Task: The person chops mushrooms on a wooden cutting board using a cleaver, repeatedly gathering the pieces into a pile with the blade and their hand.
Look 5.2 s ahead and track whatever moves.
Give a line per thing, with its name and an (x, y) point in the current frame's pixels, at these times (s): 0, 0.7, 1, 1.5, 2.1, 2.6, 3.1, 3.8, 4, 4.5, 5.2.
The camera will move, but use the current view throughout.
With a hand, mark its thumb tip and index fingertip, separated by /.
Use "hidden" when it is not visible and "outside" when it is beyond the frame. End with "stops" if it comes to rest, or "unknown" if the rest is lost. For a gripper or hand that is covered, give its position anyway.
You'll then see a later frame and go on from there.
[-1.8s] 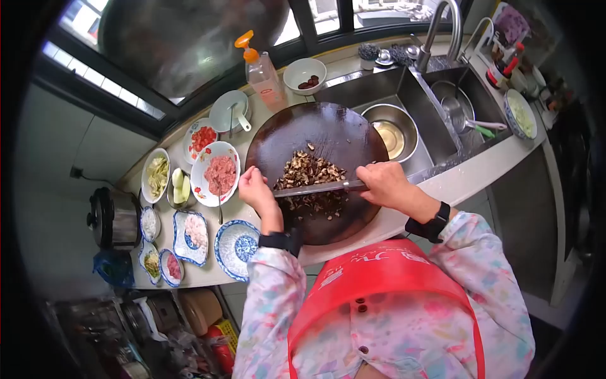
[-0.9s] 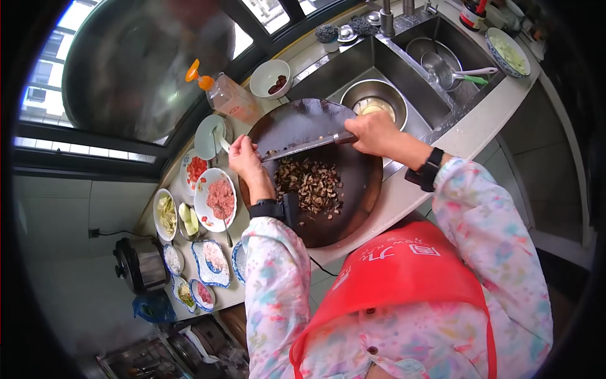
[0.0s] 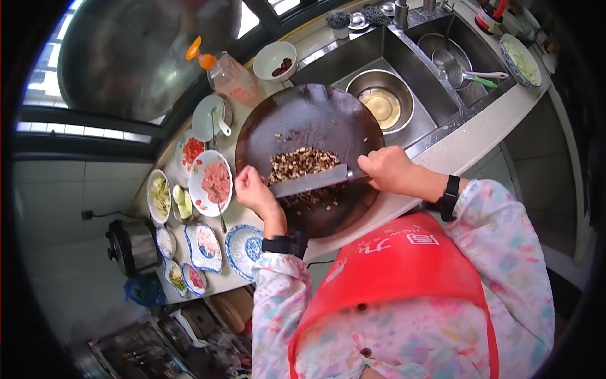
steel cleaver with dark handle: (318, 180) (307, 175) (313, 177) (326, 190) (361, 137) (290, 182) (299, 182) (308, 180) (292, 172) (302, 177) (317, 202)
left hand: (253, 163)/(251, 162) (245, 162)/(245, 162) (256, 160)/(256, 157) (330, 176)/(308, 158) (294, 195)/(277, 185) (243, 183)/(238, 177) (241, 175)/(239, 174) (255, 180)/(254, 181) (236, 176)/(236, 176) (247, 179)/(247, 181) (258, 199)/(257, 200)
right hand: (367, 179)/(369, 166) (361, 174)/(360, 162) (367, 180)/(367, 167) (379, 184)/(380, 183) (393, 178)/(391, 173) (348, 202)/(343, 178) (344, 172)/(342, 153) (355, 163)/(353, 153) (338, 148)/(338, 138) (348, 157)/(348, 148) (366, 179)/(361, 171)

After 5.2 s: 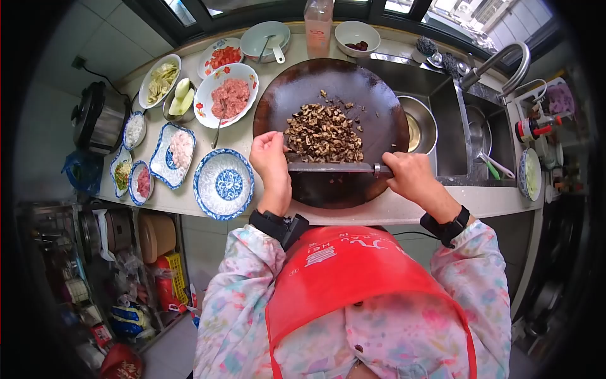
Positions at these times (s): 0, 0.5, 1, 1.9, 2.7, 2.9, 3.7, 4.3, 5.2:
steel cleaver with dark handle: (336, 168) (332, 146) (329, 154) (333, 143) (338, 134) (340, 135) (336, 157) (398, 119) (359, 119)
left hand: (279, 133)/(276, 134) (273, 111)/(270, 112) (269, 124)/(268, 126) (274, 108)/(272, 110) (276, 101)/(273, 103) (282, 96)/(279, 99) (378, 167)/(375, 148) (278, 135)/(272, 124) (333, 123)/(336, 124)
right hand: (388, 175)/(390, 165) (384, 153)/(387, 142) (381, 159)/(385, 150) (390, 154)/(391, 141) (392, 142)/(397, 132) (387, 146)/(390, 140) (389, 172)/(394, 170) (415, 168)/(415, 164) (382, 161)/(382, 161)

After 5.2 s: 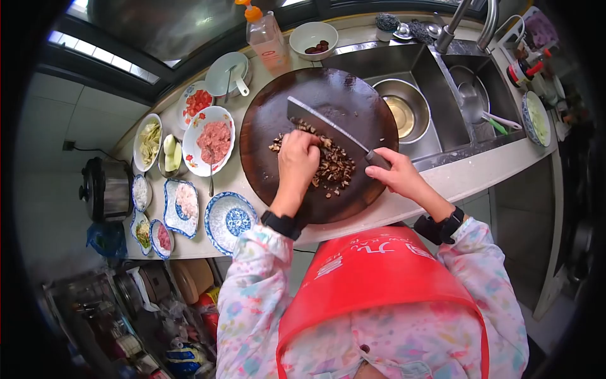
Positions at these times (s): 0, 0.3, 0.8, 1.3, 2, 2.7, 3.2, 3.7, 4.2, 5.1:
steel cleaver with dark handle: (333, 130) (314, 157) (315, 165) (322, 202) (321, 168) (319, 172) (322, 165) (319, 173) (320, 163) (317, 166)
left hand: (309, 143)/(312, 143) (245, 134)/(249, 128) (251, 138)/(255, 138) (255, 173)/(258, 167) (253, 149)/(257, 147) (252, 155)/(257, 154) (258, 146)/(260, 145) (251, 150)/(254, 149) (255, 135)/(257, 133) (250, 143)/(253, 141)
right hand: (369, 166)/(371, 164) (365, 182)/(364, 156) (371, 179)/(372, 161) (382, 205)/(384, 191) (374, 166)/(375, 156) (379, 175)/(377, 160) (381, 169)/(382, 156) (374, 176)/(374, 166) (378, 163)/(379, 154) (377, 165)/(377, 155)

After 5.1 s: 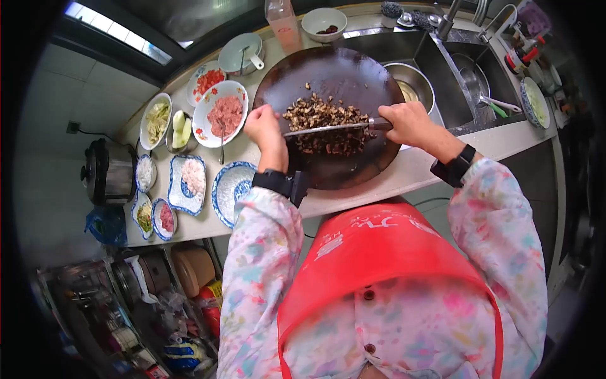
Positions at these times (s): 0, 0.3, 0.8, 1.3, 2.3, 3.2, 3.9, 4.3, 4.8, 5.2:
steel cleaver with dark handle: (331, 129) (334, 137) (336, 152) (334, 123) (340, 116) (339, 120) (344, 119) (342, 126) (354, 99) (361, 124)
left hand: (265, 109)/(267, 108) (270, 117)/(270, 114) (269, 132)/(270, 126) (266, 102)/(269, 101) (278, 89)/(279, 88) (276, 92)/(277, 89) (282, 96)/(282, 91) (279, 103)/(278, 97) (358, 130)/(354, 109) (372, 139)/(348, 97)
right hand: (390, 128)/(389, 118) (390, 136)/(389, 129) (396, 151)/(394, 144) (386, 124)/(383, 117) (397, 120)/(396, 114) (397, 125)/(397, 115) (399, 127)/(397, 119) (400, 136)/(398, 130) (387, 148)/(389, 146) (399, 172)/(401, 168)

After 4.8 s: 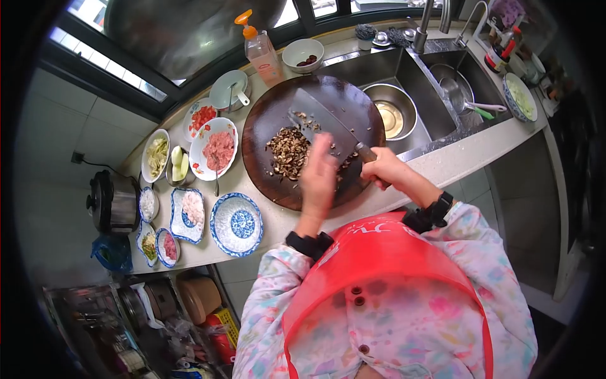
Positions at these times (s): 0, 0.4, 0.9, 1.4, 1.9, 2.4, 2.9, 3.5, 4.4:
steel cleaver with dark handle: (329, 128) (337, 151) (386, 141) (314, 145) (317, 163) (334, 111) (339, 108) (310, 150) (313, 160)
left hand: (332, 157)/(327, 137) (348, 163)/(324, 126) (344, 185)/(351, 174) (278, 151)/(279, 144) (264, 132)/(264, 132) (354, 159)/(352, 153) (370, 157)/(369, 155) (252, 120)/(252, 120) (255, 143)/(254, 145)
right hand: (364, 170)/(366, 168) (376, 192)/(379, 188) (402, 193)/(407, 190) (355, 193)/(360, 183) (367, 174)/(367, 165) (388, 126)/(385, 116) (387, 134)/(384, 125) (360, 163)/(352, 143) (349, 164)/(361, 152)

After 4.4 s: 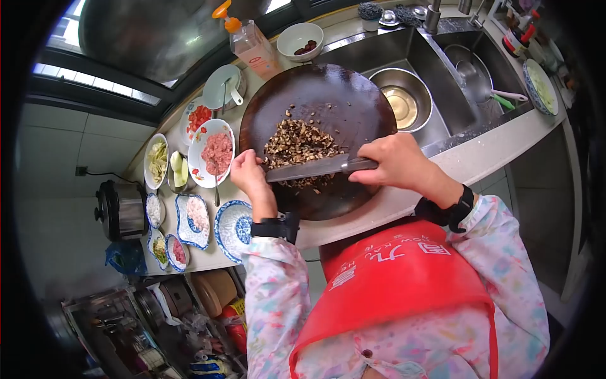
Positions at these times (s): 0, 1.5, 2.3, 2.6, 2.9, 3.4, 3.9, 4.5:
steel cleaver with dark handle: (314, 168) (293, 154) (299, 163) (304, 152) (313, 148) (314, 174) (323, 90) (310, 115)
left hand: (251, 149)/(251, 151) (266, 187)/(262, 176) (242, 147)/(244, 145) (250, 136)/(249, 134) (250, 134)/(248, 133) (349, 152)/(337, 130) (255, 164)/(252, 155) (280, 158)/(283, 144)
right hand: (355, 177)/(369, 160) (353, 168)/(339, 148) (350, 169)/(328, 154) (350, 151)/(338, 132) (356, 152)/(361, 135) (375, 156)/(368, 149) (364, 92)/(361, 91) (354, 116)/(350, 110)

